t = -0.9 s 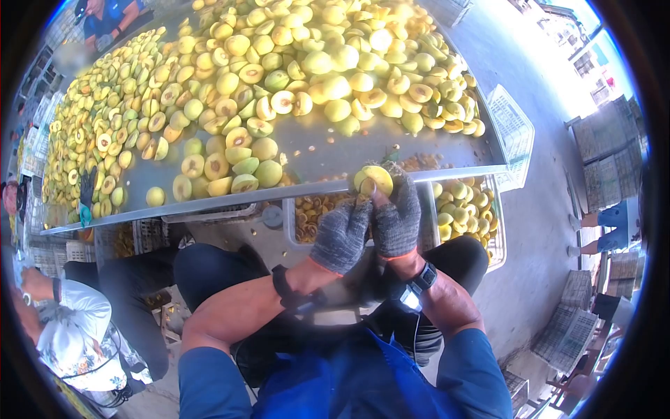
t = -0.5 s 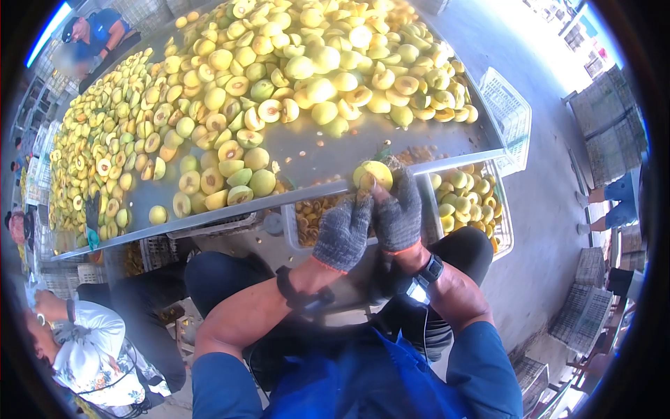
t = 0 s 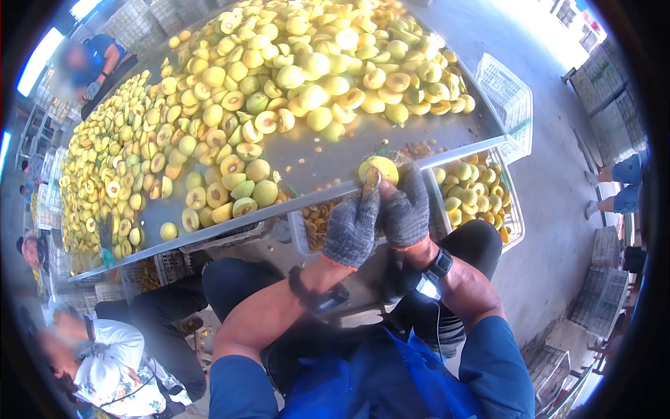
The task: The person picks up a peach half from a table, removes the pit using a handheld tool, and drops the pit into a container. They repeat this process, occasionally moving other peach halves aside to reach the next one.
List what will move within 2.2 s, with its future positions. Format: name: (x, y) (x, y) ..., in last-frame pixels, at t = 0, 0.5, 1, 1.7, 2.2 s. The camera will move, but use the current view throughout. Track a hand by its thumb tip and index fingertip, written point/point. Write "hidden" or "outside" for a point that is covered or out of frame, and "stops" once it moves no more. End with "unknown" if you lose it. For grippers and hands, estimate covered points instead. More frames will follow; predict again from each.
yellow peach half: (379, 171) (387, 167) (396, 167) (403, 172) (408, 181)
handheld pitting tool: (370, 185) (379, 180) (388, 180) (394, 204) (396, 213)
left hand: (376, 207)/(377, 186) (383, 204)/(384, 180) (393, 190)/(396, 190) (393, 193)/(399, 210) (391, 198)/(403, 223)
right hand: (381, 183)/(382, 161) (389, 181)/(392, 158) (395, 178)/(402, 157) (405, 180)/(405, 156) (412, 192)/(405, 163)

